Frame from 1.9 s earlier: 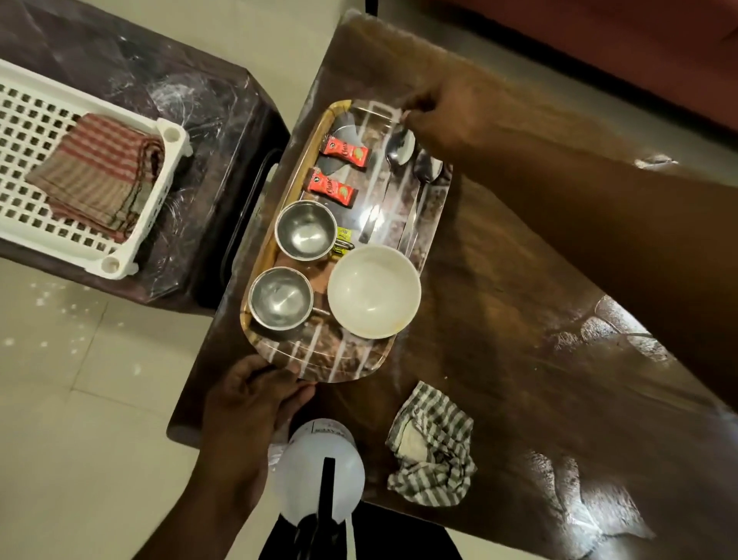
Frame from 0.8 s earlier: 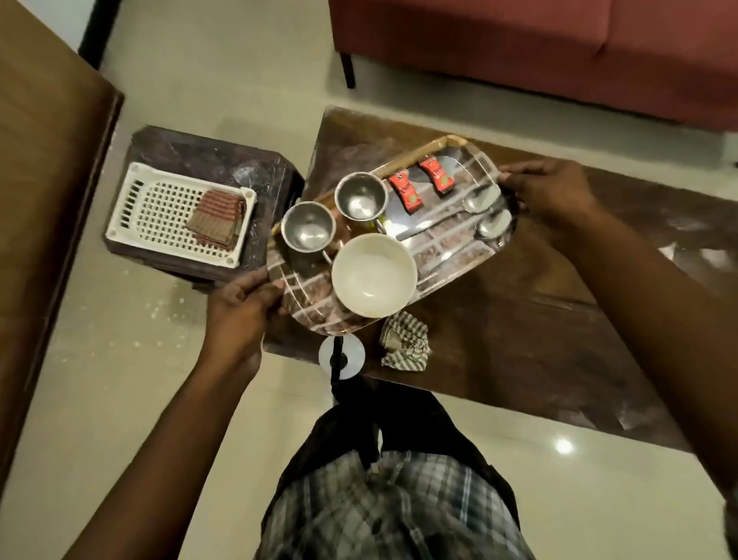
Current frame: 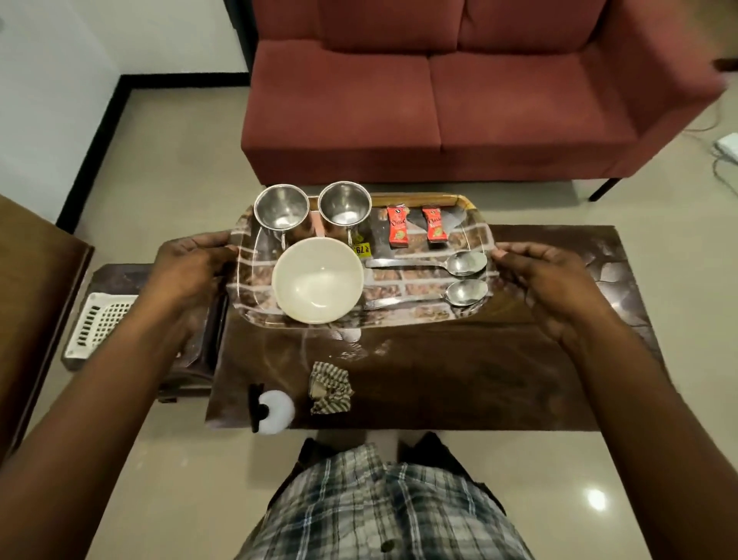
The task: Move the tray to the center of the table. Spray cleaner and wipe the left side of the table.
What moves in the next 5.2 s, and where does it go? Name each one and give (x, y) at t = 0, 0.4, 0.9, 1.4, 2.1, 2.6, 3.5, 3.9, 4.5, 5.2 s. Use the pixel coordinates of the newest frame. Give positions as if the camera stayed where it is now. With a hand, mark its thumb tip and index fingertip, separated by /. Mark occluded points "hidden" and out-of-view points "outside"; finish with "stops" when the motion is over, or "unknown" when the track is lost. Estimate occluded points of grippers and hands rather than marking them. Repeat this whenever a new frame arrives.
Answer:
patterned serving tray with cups, spoons and candies: (364, 261) (458, 266) (476, 273) (460, 291) (445, 308) (448, 303) stops
left hand: (245, 257)/(258, 248) (346, 261)/(372, 254) (382, 259)/(393, 248) (388, 284)/(390, 277) (385, 300)/(387, 293) (388, 294)/(389, 289) (410, 305)/(407, 292) (342, 365)/(338, 351) (200, 401)/(207, 390) (282, 421)/(268, 378)
right hand: (495, 256)/(492, 251) (590, 259)/(583, 255) (588, 277)/(584, 273) (538, 290)/(537, 288) (512, 309)/(512, 308) (514, 306)/(515, 303) (480, 317)/(476, 300) (414, 368)/(405, 346) (294, 400)/(289, 378) (322, 417)/(315, 378)

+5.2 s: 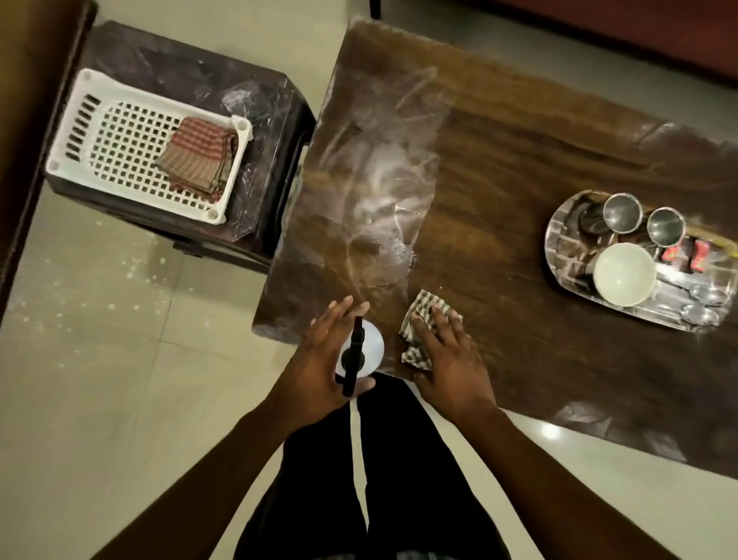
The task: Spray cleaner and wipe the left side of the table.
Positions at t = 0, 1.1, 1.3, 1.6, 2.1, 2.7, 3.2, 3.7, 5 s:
white spray bottle with black trigger: (360, 349) (368, 239) (376, 221) (377, 227) (362, 218) (342, 219) (332, 214) (325, 227) (295, 300)
green and white checkered cloth: (427, 328) (490, 187) (495, 128) (484, 126) (393, 126) (345, 115) (334, 79) (350, 148) (311, 202)
left hand: (378, 377)/(364, 305) (411, 151)/(404, 167) (422, 132)/(412, 158) (421, 138)/(408, 165) (407, 125)/(392, 155) (377, 116)/(367, 148) (364, 115)/(346, 144) (358, 132)/(351, 158) (335, 216)/(325, 236)
right hand: (418, 373)/(418, 315) (498, 195)/(507, 157) (491, 162)/(495, 122) (476, 143)/(487, 109) (406, 141)/(392, 104) (371, 116)/(346, 87) (350, 84)/(322, 61) (379, 153)/(347, 132) (348, 216)/(317, 196)

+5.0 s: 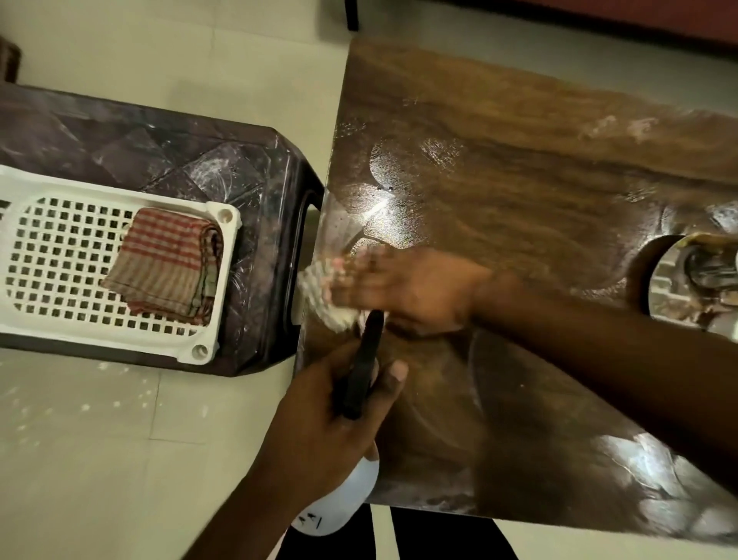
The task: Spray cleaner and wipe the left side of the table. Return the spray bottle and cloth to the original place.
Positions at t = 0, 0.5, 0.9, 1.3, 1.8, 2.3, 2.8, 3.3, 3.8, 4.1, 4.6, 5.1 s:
white spray bottle with black trigger: (343, 479) (318, 496) (337, 555) outside outside outside outside outside outside outside hidden hidden
green and white checkered cloth: (330, 293) (317, 343) (518, 276) (440, 441) (423, 487) (553, 507) (409, 419) (306, 477) (306, 477) (375, 504) outside outside
left hand: (401, 369)/(384, 391) (381, 381)/(372, 395) (426, 451)/(406, 453) (462, 542)/(437, 540) outside outside outside/(316, 558) outside outside outside unknown
right hand: (387, 311)/(340, 287) (376, 379)/(349, 358) (503, 327)/(517, 275) (476, 473)/(452, 427) (426, 533)/(410, 479) (506, 526)/(545, 484) (434, 461)/(411, 406) (333, 491)/(287, 468) (328, 510)/(287, 475) (390, 541)/(373, 494) outside unknown

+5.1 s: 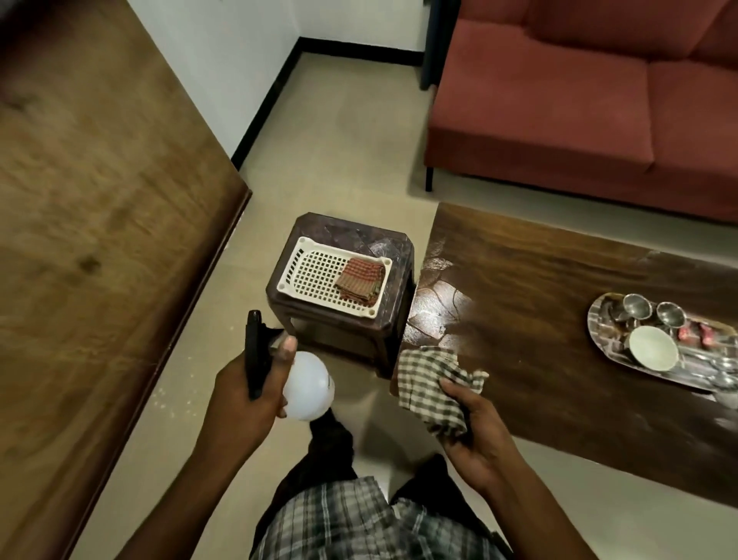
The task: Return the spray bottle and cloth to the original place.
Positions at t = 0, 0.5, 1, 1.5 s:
white spray bottle with black trigger: (299, 382) (253, 270) (293, 249) (303, 256)
green and white checkered cloth: (436, 389) (352, 290) (346, 263) (355, 274)
left hand: (280, 338)/(285, 353) (261, 253)/(261, 261) (302, 242)/(295, 250) (308, 257)/(306, 251)
right hand: (432, 383)/(421, 374) (351, 290)/(347, 287) (346, 259)/(343, 259) (354, 274)/(365, 274)

